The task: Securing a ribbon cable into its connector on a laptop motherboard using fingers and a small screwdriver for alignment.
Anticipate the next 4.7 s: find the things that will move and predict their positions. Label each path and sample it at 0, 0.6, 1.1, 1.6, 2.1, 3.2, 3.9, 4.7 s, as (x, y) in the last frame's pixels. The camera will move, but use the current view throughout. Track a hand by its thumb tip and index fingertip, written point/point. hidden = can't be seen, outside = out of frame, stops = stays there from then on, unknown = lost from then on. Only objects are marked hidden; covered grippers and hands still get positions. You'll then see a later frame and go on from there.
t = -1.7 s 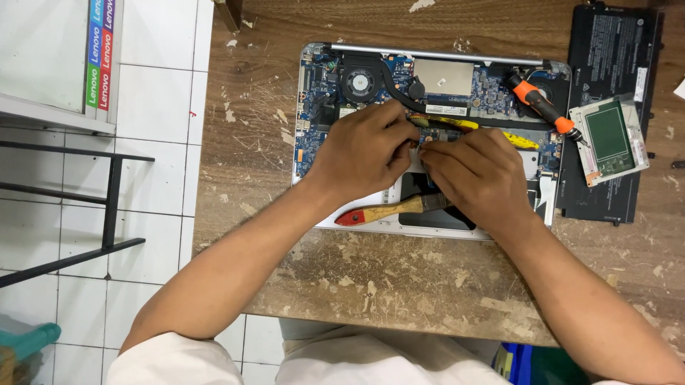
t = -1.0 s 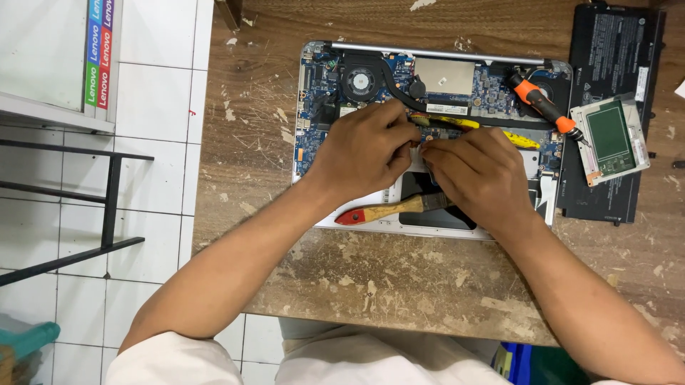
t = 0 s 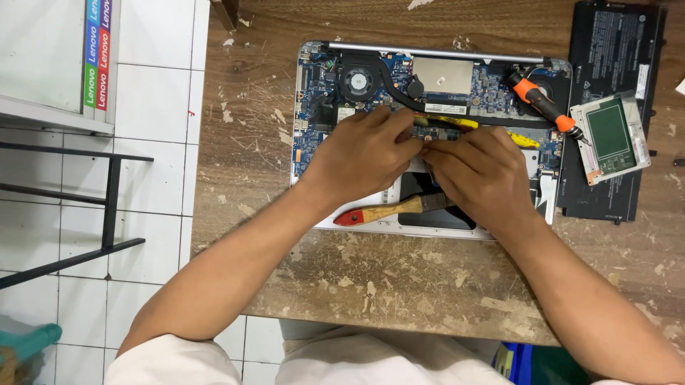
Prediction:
left hand: (406, 146)/(409, 147) (406, 145)/(404, 150) (405, 147)/(406, 150) (414, 146)/(411, 146) (419, 143)/(416, 148) (417, 146)/(422, 149) (416, 142)/(425, 145) (419, 144)/(421, 150)
right hand: (431, 151)/(425, 157) (434, 148)/(426, 154) (433, 147)/(427, 152) (435, 146)/(429, 152) (432, 150)/(431, 158) (437, 158)/(429, 161) stops

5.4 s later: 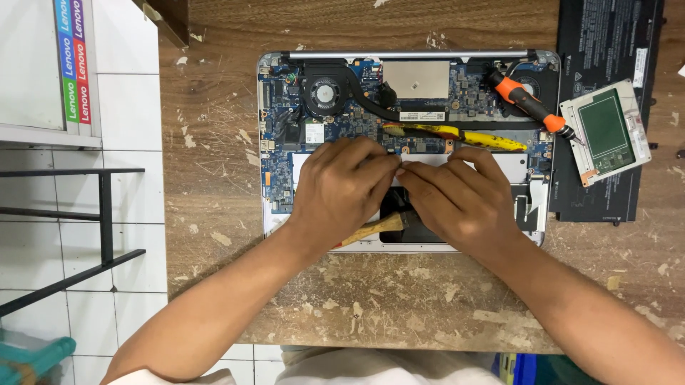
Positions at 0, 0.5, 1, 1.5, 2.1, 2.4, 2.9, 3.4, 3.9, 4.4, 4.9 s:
left hand: (390, 159)/(396, 166) (393, 160)/(395, 168) (391, 160)/(397, 167) (390, 160)/(395, 167) (391, 156)/(396, 166) (392, 159)/(397, 160) (389, 156)/(392, 157) (391, 157)/(392, 157) (392, 154)/(395, 155) (388, 154)/(389, 158) (373, 172)/(395, 142)

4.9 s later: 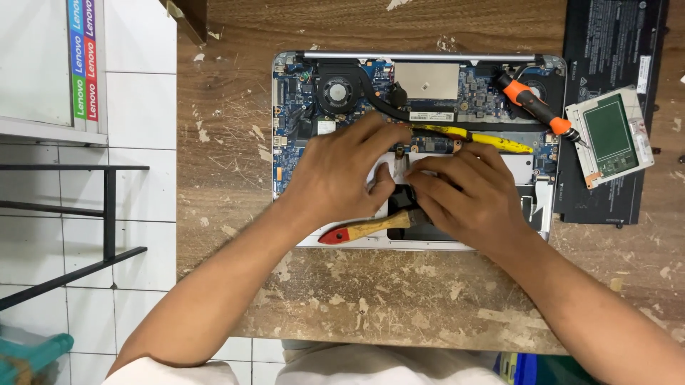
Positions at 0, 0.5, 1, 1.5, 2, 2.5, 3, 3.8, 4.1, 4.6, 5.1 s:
yellow-handled blade tool: (464, 134) (454, 133) (484, 122) (467, 155) (463, 161) stops
left hand: (383, 168)/(406, 140) (381, 167)/(402, 153) (402, 168)/(386, 161) (404, 172)/(385, 162) (409, 173)/(385, 164) (408, 176)/(385, 164) (389, 166)/(381, 163) (390, 166)/(378, 165) (392, 165)/(378, 165) (389, 165)/(377, 164) (386, 166)/(378, 165)
right hand: (415, 175)/(407, 180) (449, 143)/(449, 143) (482, 126)/(495, 118) (456, 157)/(467, 157) (451, 163)/(462, 164) (447, 168)/(464, 169) (450, 165)/(469, 169) (450, 159)/(463, 162) stops

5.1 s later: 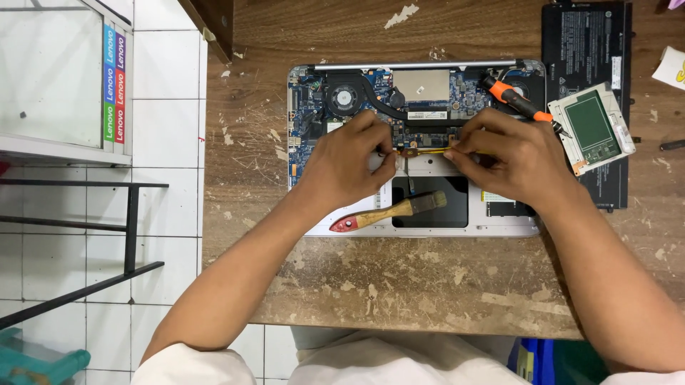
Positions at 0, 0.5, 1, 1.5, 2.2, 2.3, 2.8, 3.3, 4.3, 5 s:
yellow-handled blade tool: (459, 151) (459, 157) (467, 153) (462, 158) (469, 156) (472, 155) (467, 156) (465, 157) (472, 158) (472, 149)
left hand: (391, 159)/(384, 158) (402, 157)/(390, 154) (399, 176)/(408, 157) (407, 170)/(408, 165) (401, 166)/(407, 159) (402, 165)/(407, 159) (403, 166)/(404, 161) (403, 165)/(404, 159) (401, 169)/(406, 162) (403, 171)/(405, 172)
right hand: (448, 153)/(460, 156) (446, 162)/(460, 160) (458, 154)/(476, 154) (447, 168)/(464, 163) (458, 160)/(477, 160) (460, 160)/(477, 157) (456, 162)/(471, 161) (451, 162)/(467, 162) (461, 162)/(483, 161) (463, 149)/(485, 148)

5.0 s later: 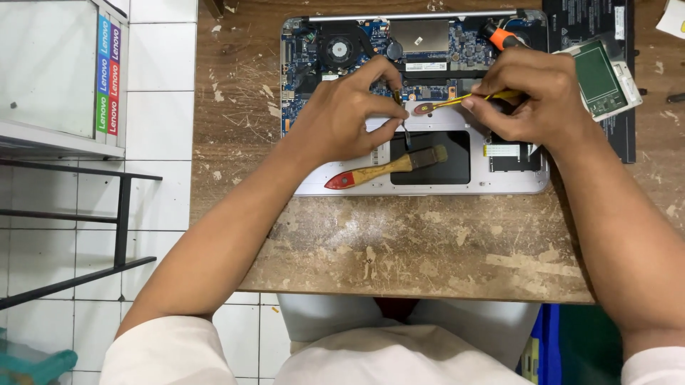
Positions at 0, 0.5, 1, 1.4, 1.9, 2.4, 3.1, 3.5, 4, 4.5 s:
yellow-handled blade tool: (471, 98) (458, 94) (457, 98) (457, 101) (458, 101) (459, 102) (458, 103) (456, 94) (466, 95) (459, 104)
left hand: (400, 121)/(402, 122) (390, 129)/(406, 125) (381, 133)/(404, 128) (384, 135)/(405, 128) (389, 138)/(408, 130) (388, 138)/(408, 130) (391, 130)/(402, 132) (386, 92)/(358, 120) (385, 95)/(362, 117) (389, 122)/(406, 121)
right hand: (462, 99)/(484, 96) (449, 96)/(468, 99) (446, 98)/(464, 103) (447, 102)/(461, 104) (449, 101)/(465, 105) (448, 104)/(463, 105) (448, 103)/(465, 107) (445, 99)/(462, 100) (454, 98)/(472, 99) (448, 109)/(470, 110)

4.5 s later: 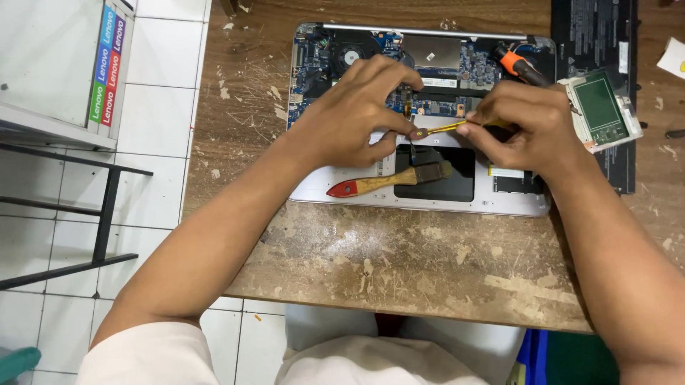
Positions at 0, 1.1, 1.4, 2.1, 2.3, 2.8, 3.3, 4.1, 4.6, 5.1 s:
thin ribbon cable: (411, 138) (411, 131) (411, 129) (412, 132) (412, 133) (414, 133) (412, 122) (411, 126) (412, 127) (413, 114)
left hand: (397, 136)/(414, 136) (394, 126)/(414, 119) (397, 126)/(413, 119) (416, 141)/(410, 122) (420, 137)/(423, 119) (418, 133)/(412, 132) (418, 120)/(411, 112) (415, 114)/(410, 113) (414, 114)/(411, 112) (411, 108)/(413, 107)
right hand: (457, 128)/(478, 130) (446, 133)/(468, 131) (447, 131)/(469, 129) (459, 118)/(481, 115) (456, 118)/(479, 115) (457, 118)/(476, 114) (453, 112)/(474, 112) (441, 119)/(467, 117) stops

